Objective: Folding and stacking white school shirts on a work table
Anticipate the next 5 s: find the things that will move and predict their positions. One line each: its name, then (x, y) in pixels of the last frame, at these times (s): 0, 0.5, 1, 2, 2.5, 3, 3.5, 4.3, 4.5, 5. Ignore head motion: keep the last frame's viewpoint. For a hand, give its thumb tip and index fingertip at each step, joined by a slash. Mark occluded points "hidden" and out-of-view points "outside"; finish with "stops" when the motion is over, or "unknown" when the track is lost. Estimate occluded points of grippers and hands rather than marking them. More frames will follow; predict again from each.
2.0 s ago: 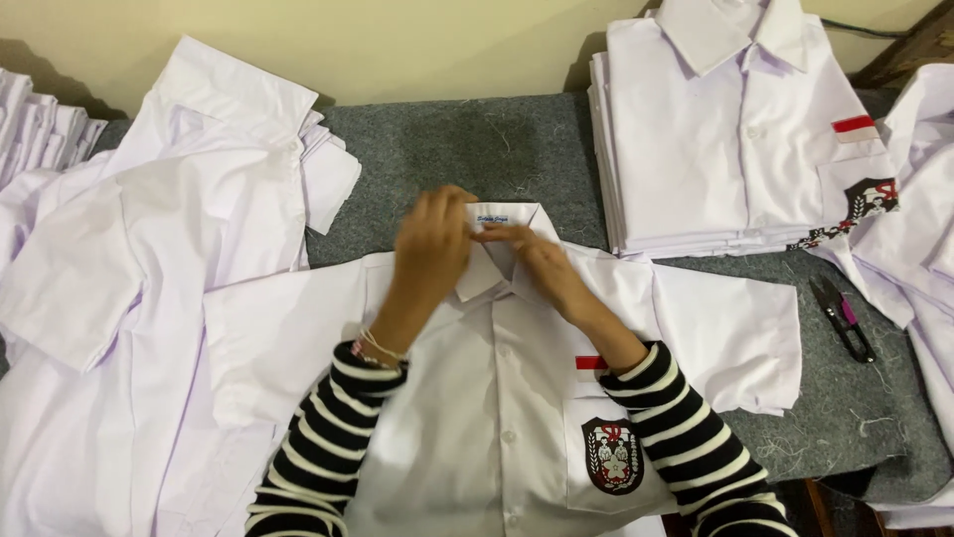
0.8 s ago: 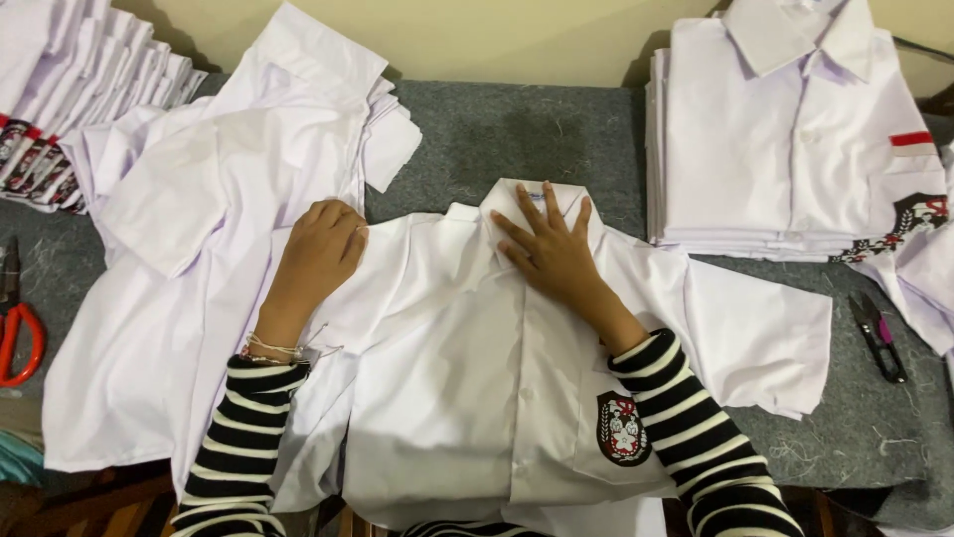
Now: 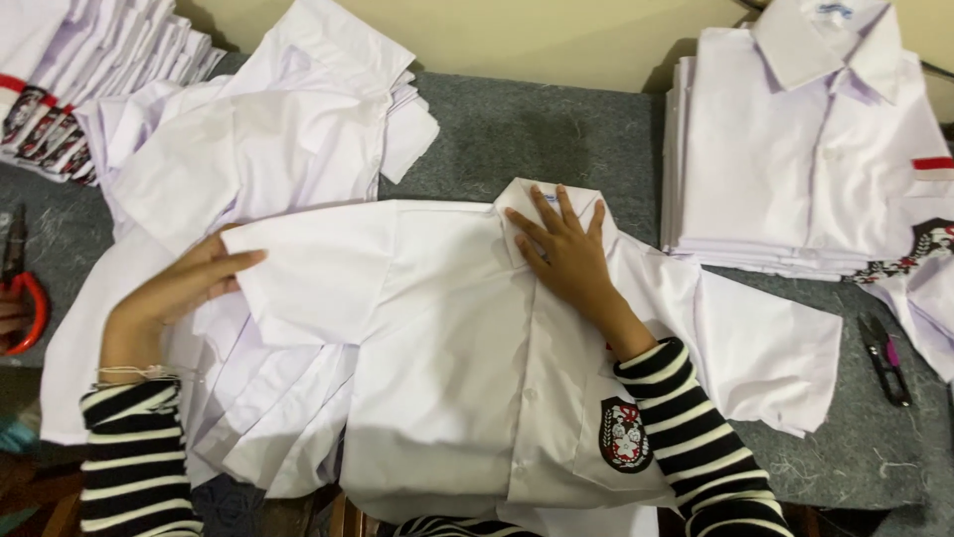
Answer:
left hand: (261, 256)/(262, 233) (245, 242)/(241, 247) (452, 263)/(459, 228) (553, 222)/(540, 179) (597, 190)/(581, 199) (599, 182)/(582, 191) (592, 178)/(577, 189) (594, 182)/(577, 189) (593, 185)/(576, 194) (592, 185)/(580, 186)
right hand: (520, 239)/(508, 209) (518, 239)/(505, 212) (520, 236)/(510, 206) (574, 212)/(595, 188) (612, 207)/(614, 192) (649, 260)/(648, 246) (722, 288)/(744, 284) (889, 366)/(870, 387) (834, 392)/(834, 426) (837, 401)/(887, 410)

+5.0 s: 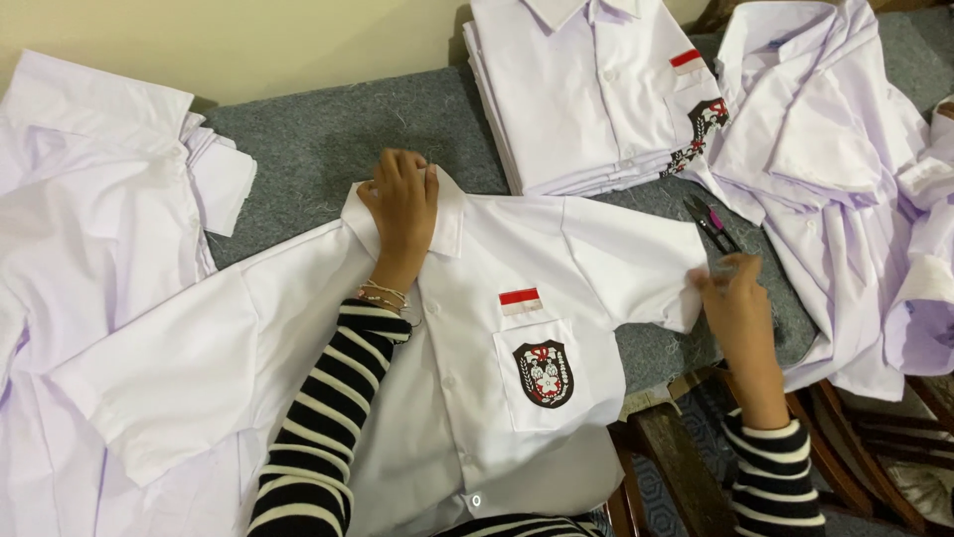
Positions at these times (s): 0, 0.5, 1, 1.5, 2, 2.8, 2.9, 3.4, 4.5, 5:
left hand: (431, 168)/(419, 173) (486, 227)/(483, 191) (349, 224)/(327, 188) (335, 211)/(323, 220) (326, 212)/(320, 223) (274, 301)/(270, 264) (253, 309)/(248, 269) (136, 361)/(66, 338) (344, 278)/(331, 237) (345, 278)/(321, 233)
right hand: (690, 274)/(724, 264) (569, 258)/(570, 221) (549, 242)/(538, 234) (403, 227)/(398, 189) (410, 219)/(409, 175) (360, 235)/(347, 199) (360, 235)/(347, 199) (360, 236)/(346, 197) (461, 241)/(444, 204) (551, 267)/(536, 231)

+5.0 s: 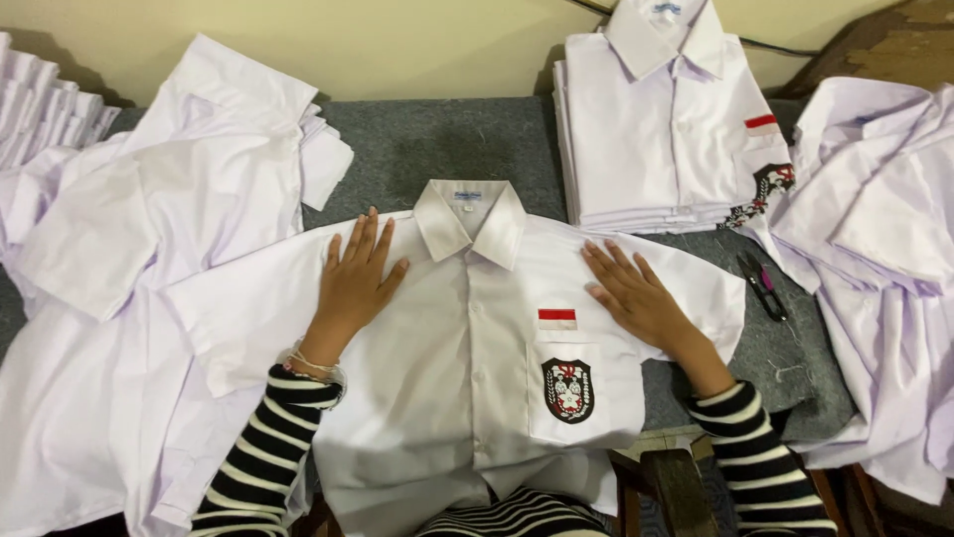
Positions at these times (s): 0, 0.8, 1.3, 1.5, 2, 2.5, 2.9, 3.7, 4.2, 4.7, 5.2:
left hand: (404, 264)/(392, 222) (523, 305)/(541, 263) (532, 298)/(548, 263) (531, 297)/(547, 262) (532, 296)/(547, 261) (533, 296)/(546, 261) (648, 363)/(639, 336) (660, 357)/(645, 345) (494, 301)/(500, 285) (347, 298)/(342, 264) (486, 294)/(505, 278)
right hand: (589, 291)/(581, 256) (587, 325)/(586, 286) (702, 376)/(743, 330) (699, 386)/(721, 377) (724, 377)/(727, 370) (724, 372)/(725, 364) (725, 361)/(719, 357) (723, 355)/(727, 358) (709, 341)/(712, 333) (559, 351)/(553, 316) (687, 369)/(686, 377)

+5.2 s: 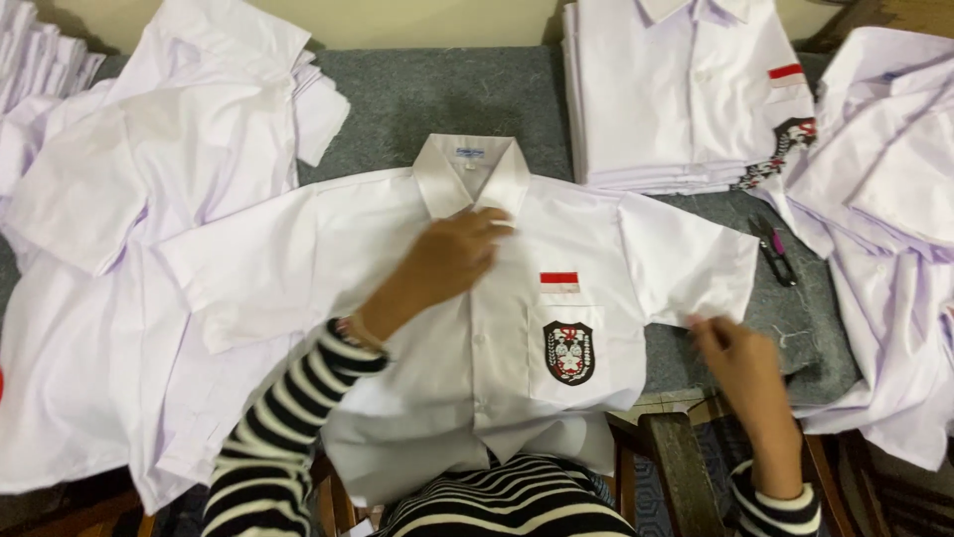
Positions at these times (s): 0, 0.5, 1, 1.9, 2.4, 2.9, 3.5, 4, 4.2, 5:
white school shirt with pocket badge: (474, 316) (473, 314) (472, 315) (379, 315) (476, 219) (470, 19) (526, 113) (532, 186) (530, 212) (512, 215)
left hand: (492, 249)/(512, 233) (655, 232)/(649, 198) (507, 163)/(522, 151) (293, 155)/(278, 133) (275, 146)/(254, 118) (321, 40)/(292, 8) (278, 135)/(255, 92) (268, 344)/(278, 328) (291, 396)/(306, 382) (344, 478)/(368, 464)
right hand: (695, 329)/(694, 337) (629, 370)/(638, 371) (600, 370)/(593, 367) (445, 409)/(460, 391) (592, 271)/(614, 262) outside (628, 155)/(616, 128) (735, 275)/(719, 256) (752, 305)/(726, 291) (719, 301)/(738, 285)

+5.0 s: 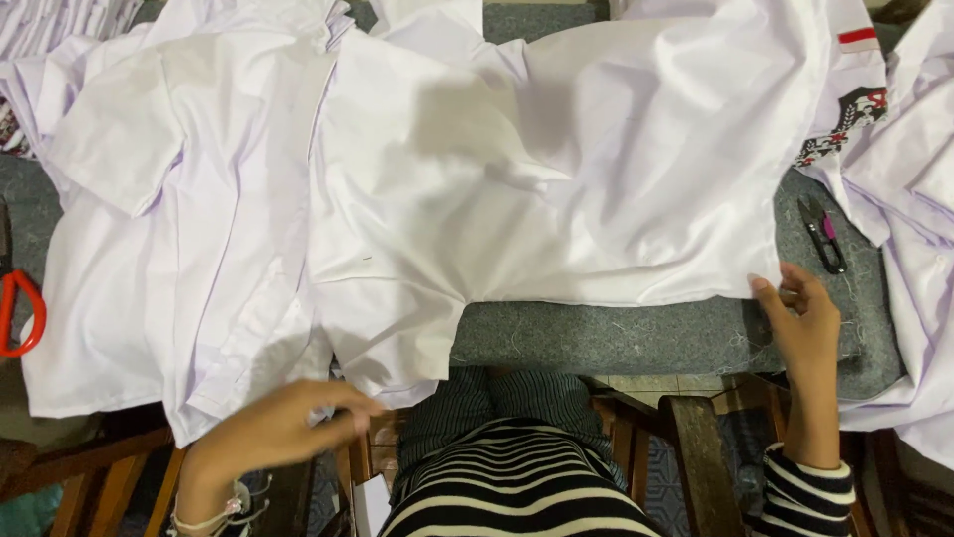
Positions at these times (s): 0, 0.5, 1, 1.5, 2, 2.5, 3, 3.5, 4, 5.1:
white school shirt with pocket badge: (544, 182) (563, 186) (561, 199) (555, 209) (552, 207) (546, 206) (544, 210) (550, 207) (546, 203) (552, 196)
left hand: (364, 425)/(387, 415) (335, 297)/(323, 306) (353, 344)/(346, 347) (358, 386)/(351, 345) (376, 383)/(386, 390) (377, 457)/(372, 374) (304, 307)/(304, 297) (289, 291)/(298, 298) (286, 339)/(282, 343) (336, 299)/(314, 276)
right hand: (759, 281)/(780, 266) (793, 297)/(801, 295) (687, 317)/(701, 301) (471, 410)/(450, 406) (473, 425)/(453, 418) (467, 409)/(443, 416) (382, 323)/(374, 297) (385, 322)/(386, 317) (496, 336)/(502, 356) (471, 391)/(472, 387)

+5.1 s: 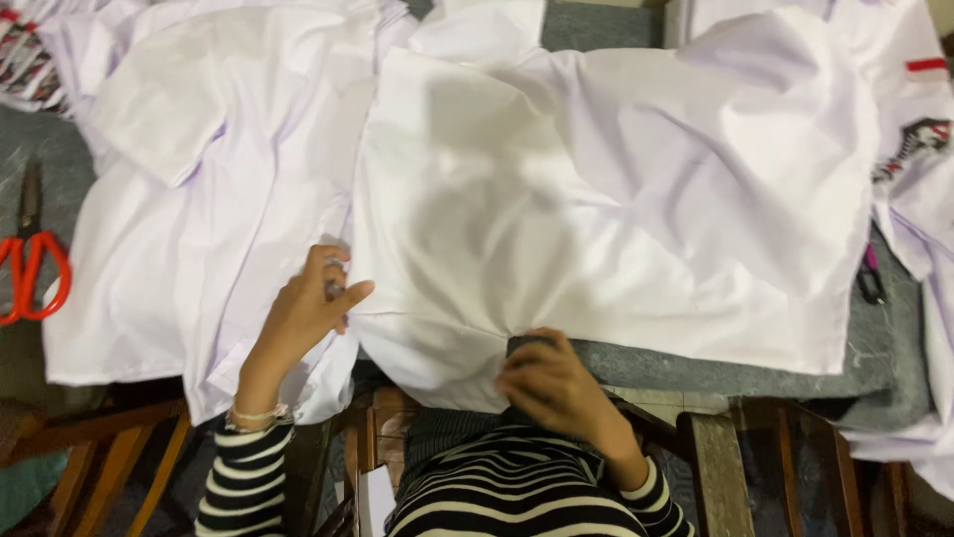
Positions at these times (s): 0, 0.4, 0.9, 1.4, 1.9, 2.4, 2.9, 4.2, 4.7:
white school shirt with pocket badge: (596, 206) (588, 211) (588, 216) (582, 214) (588, 217) (583, 220) (587, 224) (582, 212) (595, 208)
left hand: (367, 291)/(345, 266) (365, 298)/(340, 269) (366, 291)/(347, 320) (374, 312)/(369, 315) (372, 316)/(357, 322) (361, 335)/(348, 336) (326, 229)/(329, 266) outside (398, 1)/(385, 22)
right hand: (498, 397)/(500, 392) (659, 324)/(657, 294) (638, 344)/(618, 305) (814, 351)/(843, 333) (660, 361)/(648, 314) (819, 357)/(836, 368) (895, 252)/(900, 241) (842, 19)/(837, 24) outside

